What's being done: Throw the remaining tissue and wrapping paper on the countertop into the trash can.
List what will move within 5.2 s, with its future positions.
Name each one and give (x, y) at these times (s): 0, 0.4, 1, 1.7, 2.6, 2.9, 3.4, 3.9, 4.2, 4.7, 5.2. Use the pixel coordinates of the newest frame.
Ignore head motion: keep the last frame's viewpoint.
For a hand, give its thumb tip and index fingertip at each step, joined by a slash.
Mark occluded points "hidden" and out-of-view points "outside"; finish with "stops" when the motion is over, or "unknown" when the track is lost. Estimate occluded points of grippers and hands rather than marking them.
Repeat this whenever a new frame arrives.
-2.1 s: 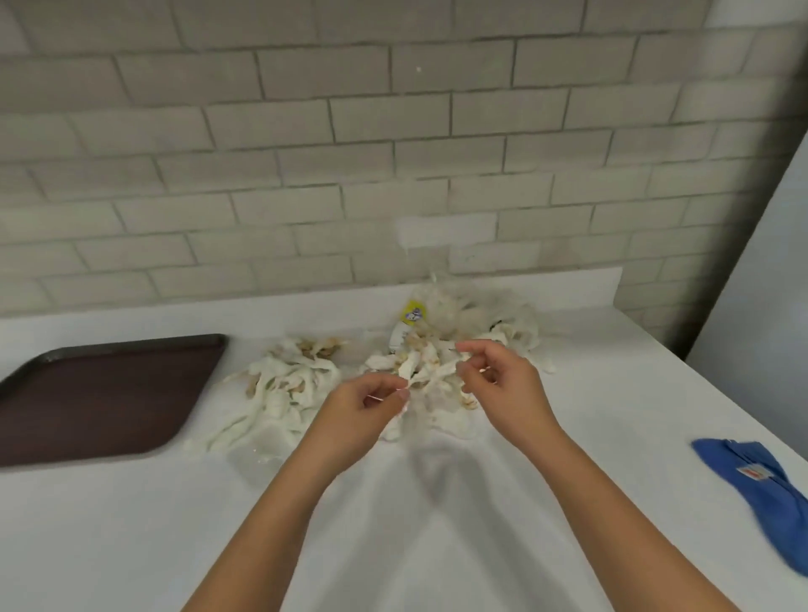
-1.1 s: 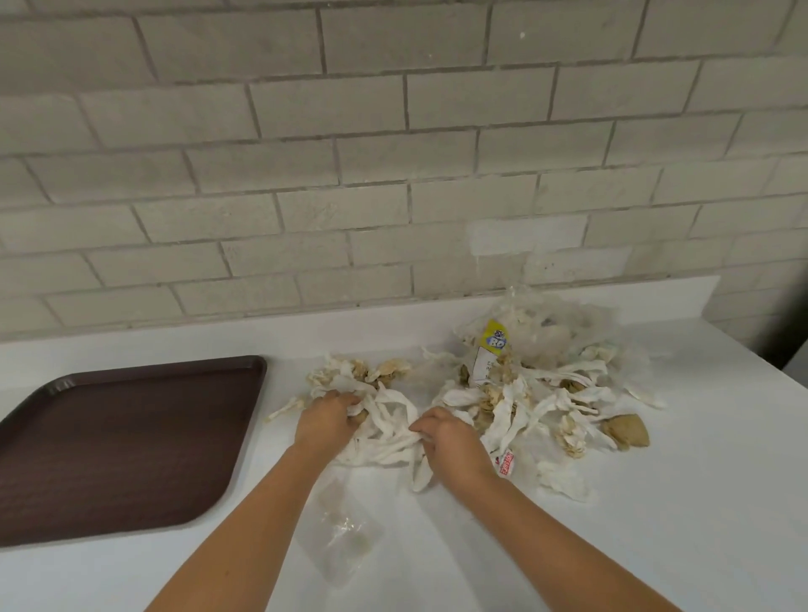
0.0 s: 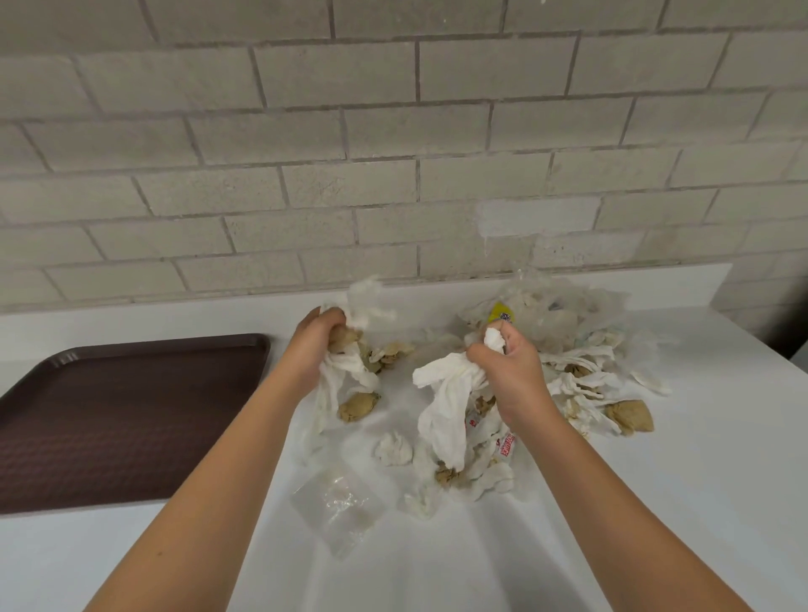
bunch of white tissues: (347, 347) (334, 332) (333, 338) outside outside outside outside outside outside outside outside
long white crumpled tissue: (448, 397) (394, 439) (428, 446) outside outside outside outside hidden hidden hidden hidden
left hand: (347, 314)/(351, 319) (324, 329)/(319, 316) (330, 330)/(327, 320) outside outside outside outside outside outside outside outside
right hand: (469, 353)/(484, 349) (384, 429)/(369, 405) (408, 409)/(406, 392) outside outside outside outside outside outside outside outside

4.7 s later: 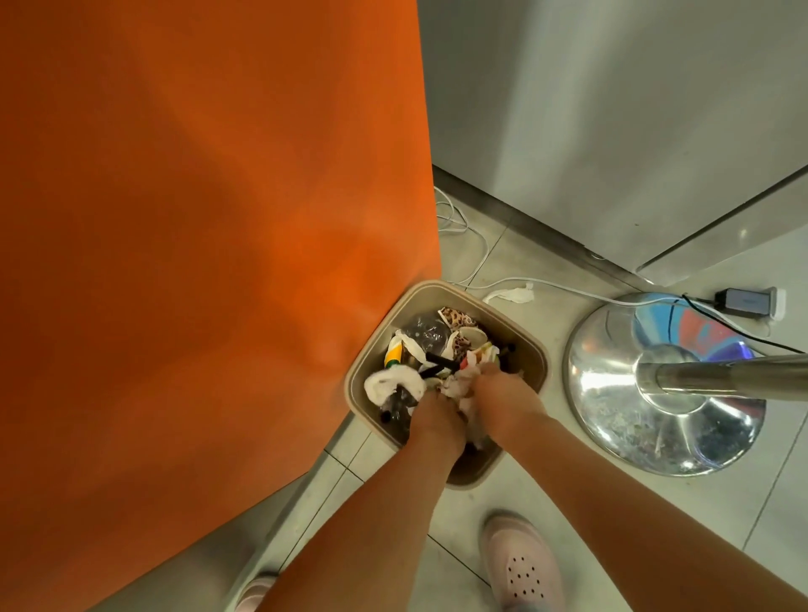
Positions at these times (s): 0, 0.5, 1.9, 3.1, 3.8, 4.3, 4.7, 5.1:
left hand: (444, 430)/(447, 406) (455, 418)/(456, 415) unknown
right hand: (482, 411)/(481, 374) (474, 410)/(474, 393) unknown

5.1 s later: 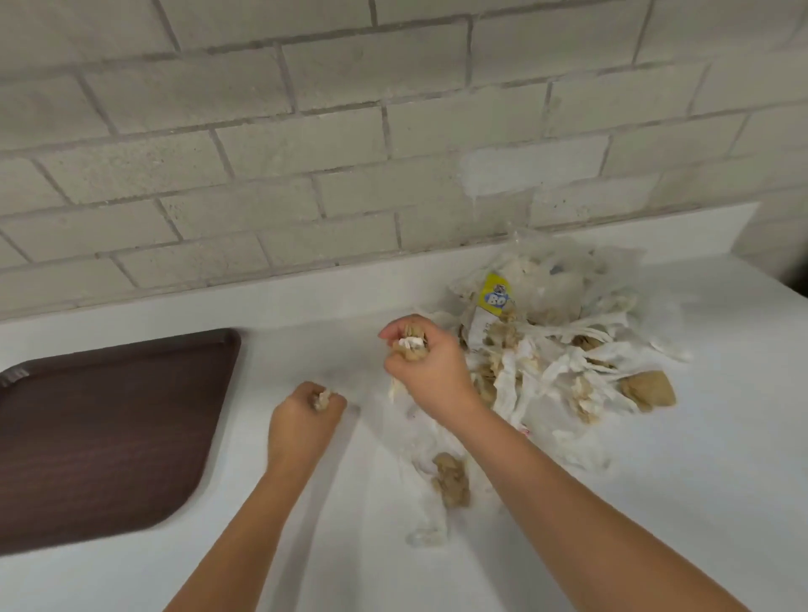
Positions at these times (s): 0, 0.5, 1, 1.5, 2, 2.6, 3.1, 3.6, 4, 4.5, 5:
brown and white paper scraps: (410, 346) outside outside outside outside outside outside hidden hidden hidden hidden
small stained tissue scrap: (322, 400) (757, 608) outside outside outside hidden hidden hidden hidden hidden hidden
red-printed wrapper with tissue: (518, 416) (518, 416) (518, 416) (518, 416) (518, 416) (518, 416) (518, 416) (518, 416) (518, 416) (510, 424) (457, 380)
stained tissue with clear film: hidden hidden hidden hidden hidden hidden hidden (568, 435) (568, 435) (564, 374) (529, 410)
left hand: (335, 396)/(330, 403) (775, 538)/(775, 564) outside outside outside outside outside outside (547, 561)/(516, 525) (484, 451)/(486, 409) (434, 352)/(450, 357)
right hand: (394, 366)/(381, 342) outside outside outside outside outside outside outside (635, 511)/(627, 465) (549, 438)/(551, 374) (521, 439)/(516, 400)

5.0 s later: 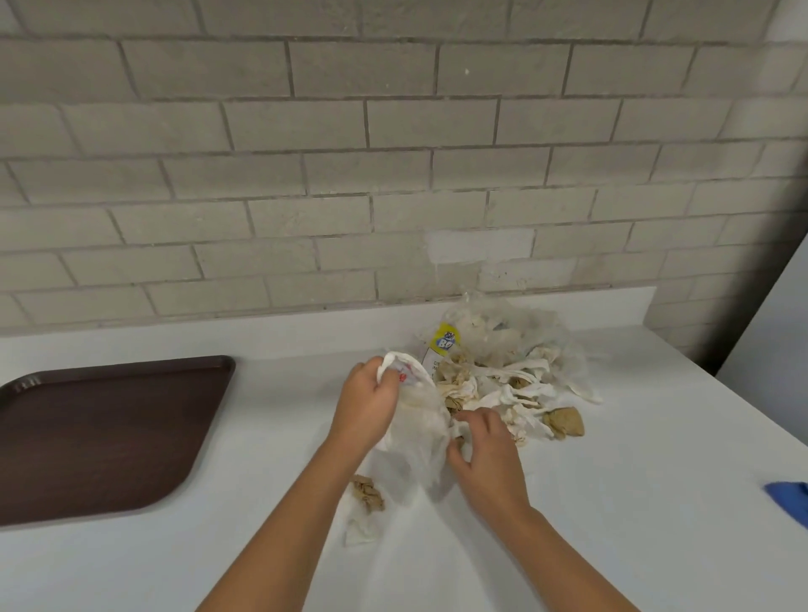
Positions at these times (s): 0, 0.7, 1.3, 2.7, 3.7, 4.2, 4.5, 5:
red-printed wrapper with tissue: (407, 391) (376, 486) (381, 472) (643, 547) outside outside outside outside
stained tissue with clear film: (465, 427) (463, 440) (536, 402) outside outside outside outside outside
left hand: (390, 366)/(402, 372) (403, 504)/(356, 484) (369, 486)/(377, 448) (684, 551)/(666, 560) outside outside outside outside
right hand: (451, 438)/(454, 416) (463, 448)/(453, 438) (520, 405)/(514, 396) outside outside outside outside outside

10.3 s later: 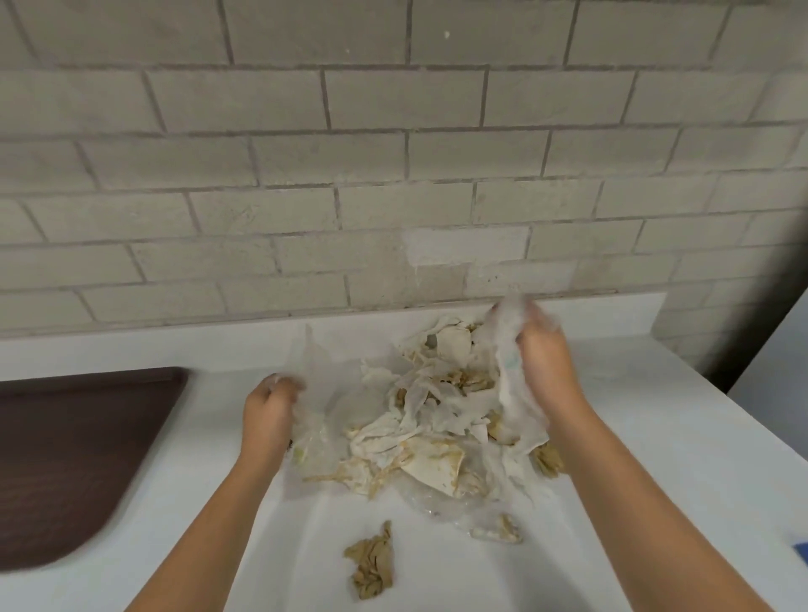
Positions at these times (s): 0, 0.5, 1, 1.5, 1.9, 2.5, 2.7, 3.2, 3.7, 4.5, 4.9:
clear wrapper with yellow label: (299, 442) (304, 476) (266, 509) (327, 475) (461, 519) outside outside outside outside outside hidden
stained white paper with clear plastic: (432, 463) (412, 467) (400, 453) (486, 380) (748, 431) outside outside outside outside outside outside
left hand: (297, 378)/(304, 390) (308, 430)/(334, 405) (379, 491)/(334, 459) (335, 460)/(327, 452) (507, 432)/(526, 426) outside outside outside outside outside outside
right hand: (511, 321)/(503, 300) (411, 489)/(430, 428) (426, 466)/(435, 429) (482, 405)/(491, 411) (712, 454)/(726, 463) outside outside outside outside outside outside

